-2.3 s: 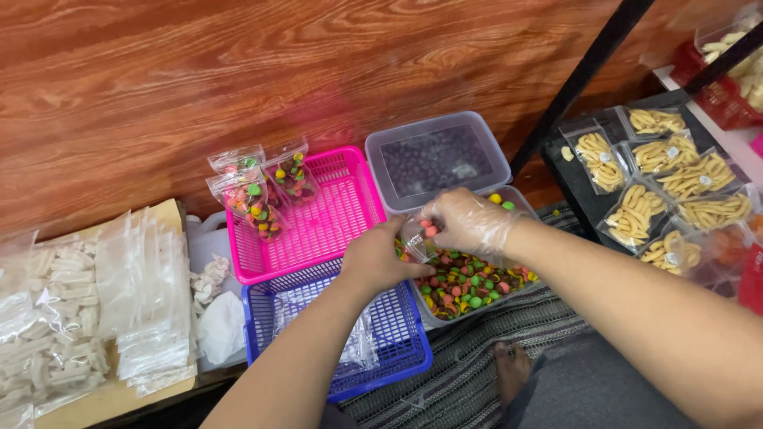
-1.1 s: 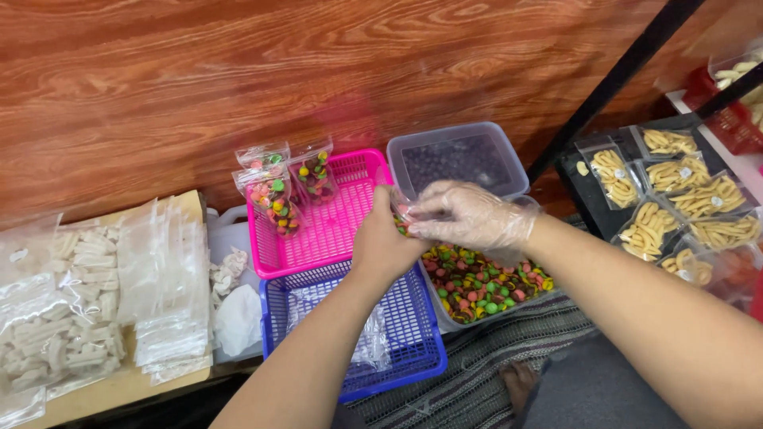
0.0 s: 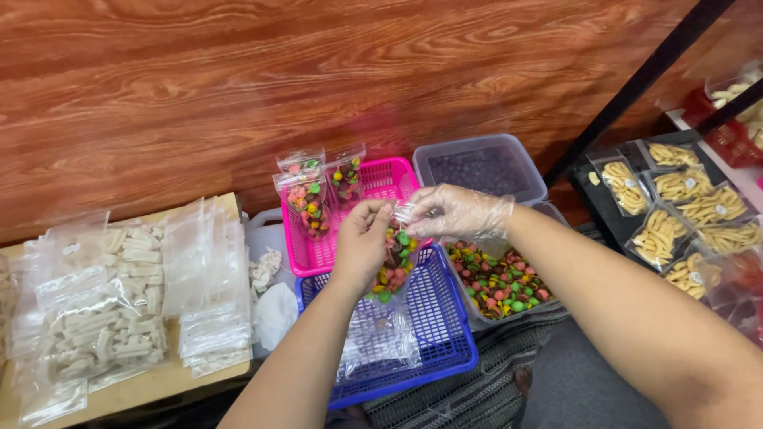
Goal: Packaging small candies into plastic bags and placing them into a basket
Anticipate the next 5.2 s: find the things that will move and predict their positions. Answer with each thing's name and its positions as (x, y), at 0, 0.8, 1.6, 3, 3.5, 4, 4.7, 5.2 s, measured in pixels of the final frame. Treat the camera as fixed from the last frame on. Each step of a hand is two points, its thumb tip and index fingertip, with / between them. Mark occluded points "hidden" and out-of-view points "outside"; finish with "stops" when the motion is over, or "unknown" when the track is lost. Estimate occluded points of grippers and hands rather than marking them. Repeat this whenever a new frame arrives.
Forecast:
clear zip bag of colorful candies: (392, 260) (392, 251) (383, 237) (441, 237) (446, 239) (454, 232) (446, 230) (442, 234)
left hand: (386, 205)/(393, 203) (385, 198)/(388, 209) (383, 203)/(372, 196) (472, 269)/(453, 214) (469, 271)/(457, 220) (480, 262)/(452, 206) (476, 253)/(443, 204) (465, 257)/(438, 209)
right hand: (412, 243)/(399, 232) (387, 229)/(379, 210) (406, 214)/(404, 207) (473, 252)/(467, 254) (477, 226)/(470, 221) (460, 222)/(452, 205) (477, 202)/(470, 208) (467, 260)/(462, 255)

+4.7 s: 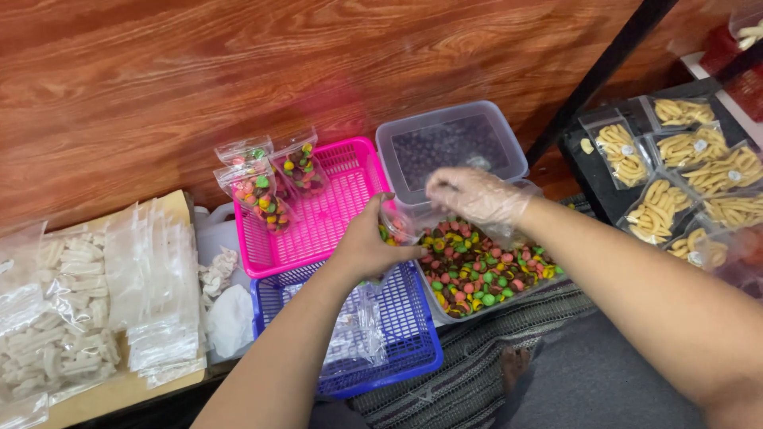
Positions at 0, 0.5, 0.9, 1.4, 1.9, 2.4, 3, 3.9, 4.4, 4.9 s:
clear zip bag of colorful candies: (395, 229) (396, 230) (397, 233) (391, 225) (359, 265) (332, 278) (290, 290) (289, 298) (293, 292) (294, 294)
left hand: (426, 255)/(394, 196) (418, 257)/(392, 201) (424, 261)/(400, 204) (432, 246)/(396, 195) (398, 249)/(375, 205) (328, 225)/(336, 220) (278, 243)/(282, 231) (278, 262)/(282, 251) (272, 257)/(274, 251) (277, 263)/(281, 257)
right hand: (434, 192)/(428, 197) (437, 248)/(433, 242) (436, 219)/(432, 208) (395, 216)/(390, 211) (365, 230)/(355, 227) (341, 238)/(329, 224) (320, 233)/(310, 228) (313, 243)/(306, 243) (308, 249)/(304, 242) (308, 250)/(305, 248)

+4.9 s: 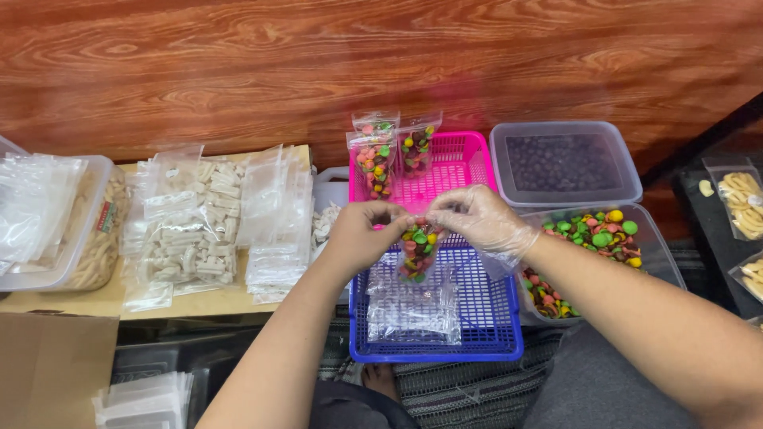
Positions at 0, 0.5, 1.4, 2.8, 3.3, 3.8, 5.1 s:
clear zip bag of colorful candies: (418, 249) (417, 259) (435, 232) (456, 148) stops
left hand: (408, 219)/(410, 215) (407, 221)/(408, 219) (426, 199)/(429, 197) (440, 260)/(419, 221) (437, 264)/(416, 220) (427, 269)/(429, 247) (466, 321)/(457, 261)
right hand: (429, 217)/(425, 215) (421, 226)/(415, 209) (451, 212)/(446, 202) (471, 118)/(472, 112) (469, 134)/(479, 99) (505, 248)/(496, 229) (498, 295)/(486, 276)

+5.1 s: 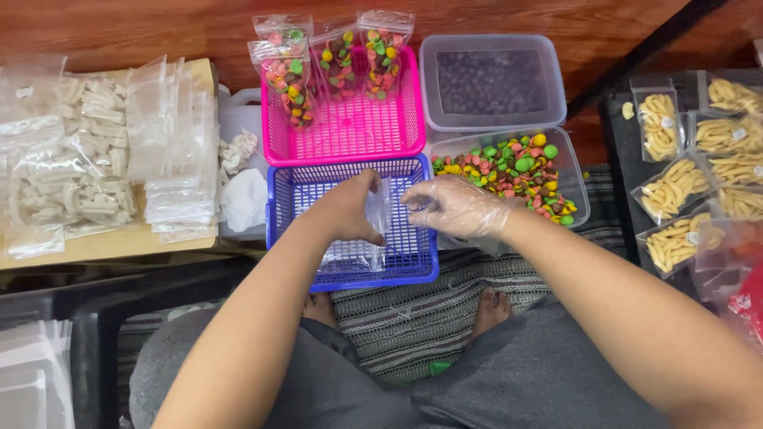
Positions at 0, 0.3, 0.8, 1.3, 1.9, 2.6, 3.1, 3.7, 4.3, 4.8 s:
small clear zip bag: (378, 209) (393, 205) (420, 205) (427, 200) (437, 196) (433, 199) (432, 193) (439, 190) (452, 196) (451, 192)
left hand: (382, 248)/(377, 189) (415, 241)/(400, 175) (432, 227)/(439, 185) (423, 233)/(435, 180) (444, 234)/(448, 175) (447, 221)/(427, 176) (449, 215)/(427, 167) (456, 213)/(433, 163) (458, 224)/(453, 170) (459, 220)/(453, 164)
right hand: (411, 222)/(402, 203) (409, 201)/(399, 199) (410, 230)/(399, 215) (460, 181)/(430, 177) (432, 207)/(417, 212) (468, 224)/(465, 201) (476, 203)/(466, 193) (476, 208)/(468, 205) (472, 202)/(464, 173) (486, 194)/(469, 164)

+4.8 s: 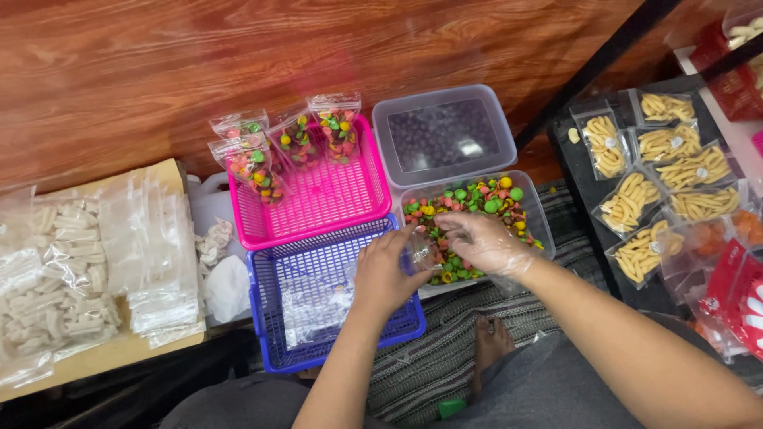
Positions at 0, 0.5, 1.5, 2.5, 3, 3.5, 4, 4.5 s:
right hand: (453, 244)/(433, 218) (446, 255)/(437, 237) (455, 246)/(445, 242) (445, 239)/(439, 226) (436, 245)/(429, 232) (430, 246)/(422, 238) (449, 258)/(435, 233) (446, 252)/(441, 249)

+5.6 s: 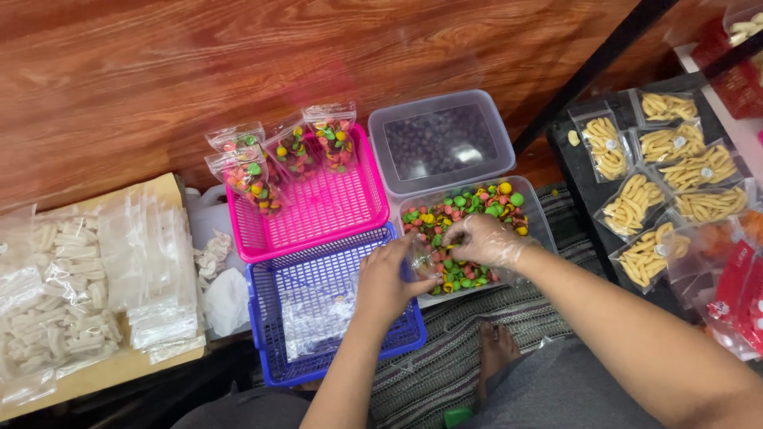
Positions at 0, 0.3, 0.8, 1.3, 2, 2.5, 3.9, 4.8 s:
right hand: (451, 252)/(442, 245) (444, 244)/(442, 231) (443, 256)/(429, 233) (446, 268)/(428, 243) (447, 266)/(436, 253) (447, 257)/(438, 248) (434, 263)/(430, 254) (435, 249)/(428, 247)

